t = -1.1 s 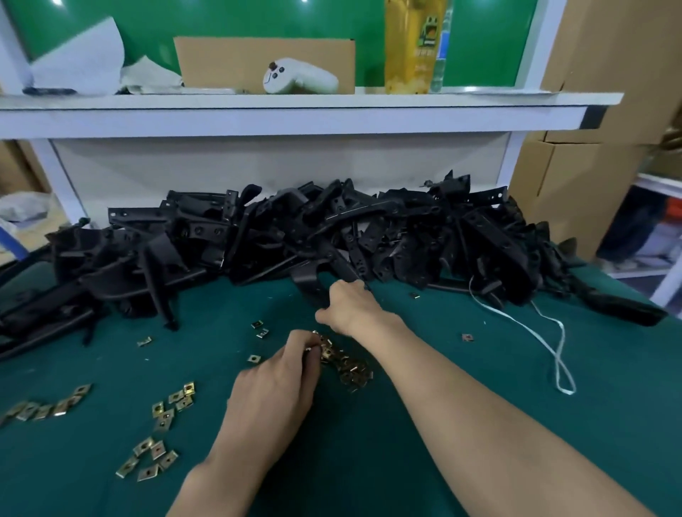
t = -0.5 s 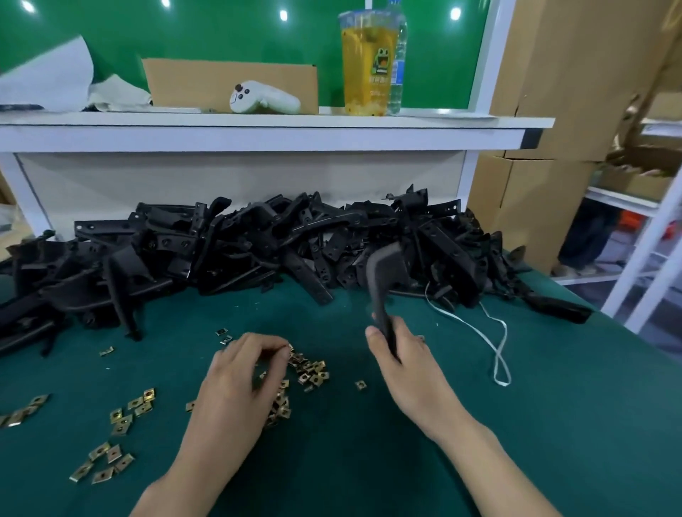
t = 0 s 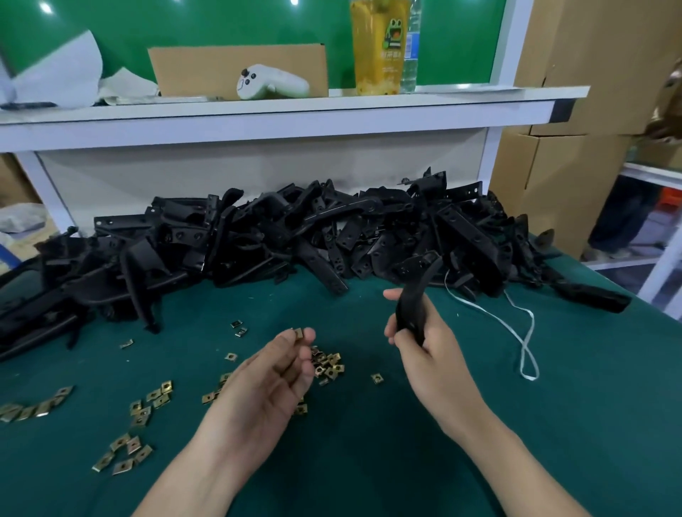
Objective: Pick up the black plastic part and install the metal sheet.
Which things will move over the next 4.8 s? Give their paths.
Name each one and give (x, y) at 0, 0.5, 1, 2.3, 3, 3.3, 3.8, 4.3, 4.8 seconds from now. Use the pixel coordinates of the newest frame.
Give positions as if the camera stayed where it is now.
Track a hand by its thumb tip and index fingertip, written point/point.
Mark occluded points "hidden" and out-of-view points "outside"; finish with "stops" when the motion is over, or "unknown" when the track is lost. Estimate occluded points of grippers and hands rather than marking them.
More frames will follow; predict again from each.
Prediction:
black plastic bracket: (412, 302) (370, 324) (367, 341) (361, 363) (357, 364) (356, 367) (370, 347) (367, 347) (392, 340)
small brass metal clip: (299, 334) (287, 337) (299, 329) (323, 353) (319, 353) (325, 361) (348, 331) (346, 330) (400, 309)
left hand: (293, 334)/(309, 332) (286, 335)/(306, 325) (289, 331)/(308, 324) (313, 353)/(327, 341) (338, 366)/(322, 334) (336, 367)/(329, 346) (306, 374)/(276, 333) (285, 355)/(289, 359) (323, 360)/(331, 357)
right hand: (401, 330)/(384, 295) (363, 350)/(354, 326) (345, 368)/(360, 338) (338, 394)/(344, 361) (332, 392)/(344, 351) (332, 394)/(345, 357) (344, 368)/(360, 348) (343, 368)/(358, 347) (342, 355)/(348, 342)

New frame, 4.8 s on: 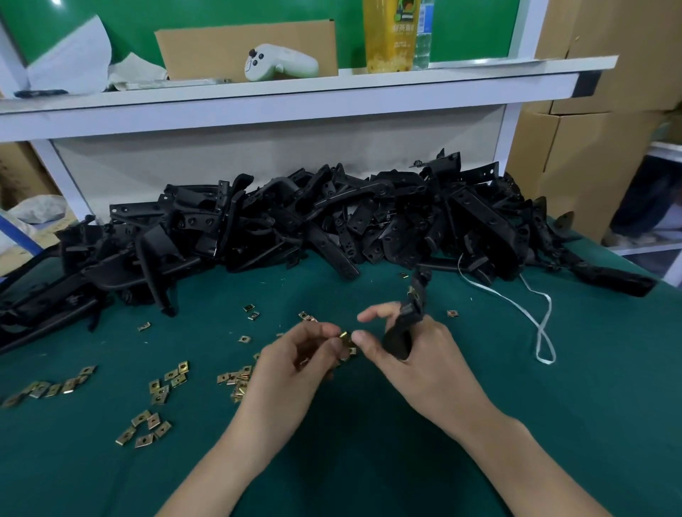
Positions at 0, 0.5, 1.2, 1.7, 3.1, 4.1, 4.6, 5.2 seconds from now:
black plastic bracket: (405, 322) (389, 326) (382, 342) (375, 351) (361, 360) (375, 349) (431, 323) hidden
small brass metal clip: (412, 291) (387, 303) (362, 338) (353, 348) hidden (351, 335) (377, 339) hidden
small brass metal clip: (344, 336) (319, 322) (298, 308) (310, 314) hidden (388, 322) (411, 386) hidden
left hand: (335, 342)/(343, 339) (309, 323)/(317, 322) (294, 310)/(313, 309) (301, 311)/(317, 318) (343, 328)/(346, 345) (361, 355)/(361, 328) (358, 353)/(385, 345) unknown
right hand: (354, 337)/(360, 324) (370, 337)/(372, 329) (345, 373)/(361, 337) (337, 390)/(343, 338) (329, 407)/(336, 361) (341, 372)/(370, 371) (483, 323)/(440, 289) unknown

